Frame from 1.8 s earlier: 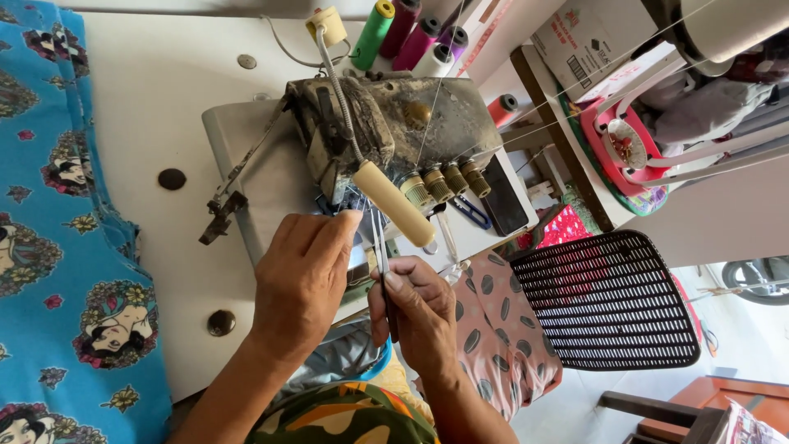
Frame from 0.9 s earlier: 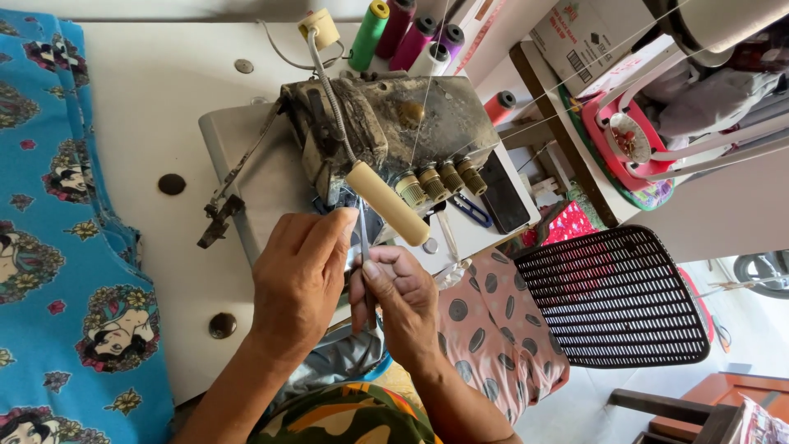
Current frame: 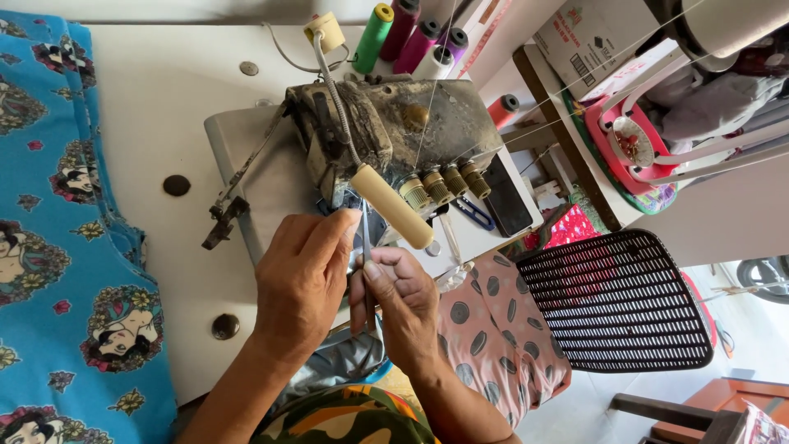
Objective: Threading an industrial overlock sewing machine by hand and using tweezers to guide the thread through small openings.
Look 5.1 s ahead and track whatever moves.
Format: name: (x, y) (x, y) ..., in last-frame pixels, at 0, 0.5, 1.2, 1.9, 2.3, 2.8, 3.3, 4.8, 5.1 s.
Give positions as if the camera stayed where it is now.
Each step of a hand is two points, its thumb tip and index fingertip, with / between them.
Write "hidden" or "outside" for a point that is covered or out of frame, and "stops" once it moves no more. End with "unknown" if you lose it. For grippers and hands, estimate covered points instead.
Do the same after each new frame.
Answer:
metal tweezers: (367, 258) (365, 259) (368, 255) (380, 255) (374, 255) (376, 255) (383, 247) stops
left hand: (345, 226)/(354, 213) (343, 225)/(352, 213) (346, 228)/(353, 214) (352, 205)/(356, 199) (351, 203)/(355, 198) (350, 201)/(354, 196) (358, 204)/(357, 195) (365, 208)/(364, 204) (366, 209)/(361, 200)
right hand: (371, 267)/(357, 262) (369, 270)/(356, 267) (372, 263)/(357, 261) (386, 269)/(373, 269) (379, 268)/(365, 261) (381, 266)/(367, 260) (391, 259)/(378, 254) (392, 257)/(374, 268) (392, 258)/(374, 269)

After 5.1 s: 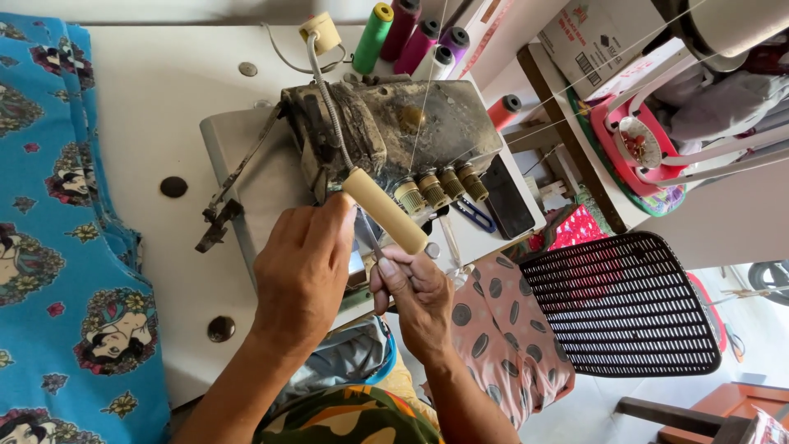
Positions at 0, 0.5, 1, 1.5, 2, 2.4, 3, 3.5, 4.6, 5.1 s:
left hand: (357, 212)/(351, 203) (355, 216)/(350, 207) (351, 216)/(350, 207) (352, 218)/(351, 208) (349, 216)/(351, 209) (350, 215)/(348, 213) (348, 216)/(358, 205) (348, 217)/(358, 204) (348, 213)/(352, 206) (341, 218)/(347, 203)
right hand: (383, 262)/(366, 272) (385, 264)/(374, 262) (382, 260)/(368, 268) (382, 261)/(368, 264) (381, 260)/(365, 269) (381, 265)/(366, 268) (385, 270)/(372, 266) (385, 263)/(370, 262) (386, 265)/(375, 261) (387, 263)/(378, 260)

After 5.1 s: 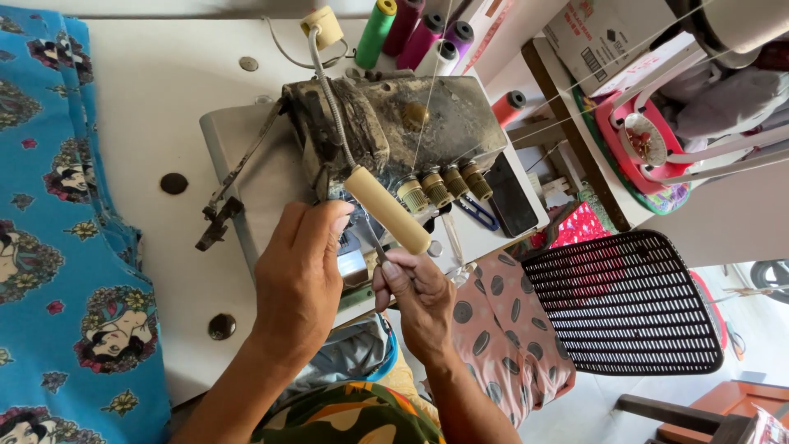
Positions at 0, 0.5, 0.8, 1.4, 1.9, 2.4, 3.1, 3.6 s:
metal tweezers: (381, 254) (375, 250) (372, 251) (376, 253) (376, 247) (363, 275) (334, 298) (337, 264)
white sewing thread: (355, 211) (325, 215) (324, 218) (324, 226) (322, 246) (312, 279) (297, 312) (295, 324)
left hand: (341, 220)/(347, 205) (298, 244)/(306, 214) (285, 269)/(307, 221) (285, 253)/(311, 251) (279, 282)/(305, 282) (262, 331)/(295, 330) (263, 363)/(283, 365) (253, 373)/(273, 372)
right hand: (388, 266)/(379, 263) (386, 264)/(376, 252) (382, 263)/(371, 254) (390, 268)/(380, 260) (388, 258)/(381, 248) (378, 302)/(366, 287) (340, 274)/(337, 261) (348, 242)/(341, 232)

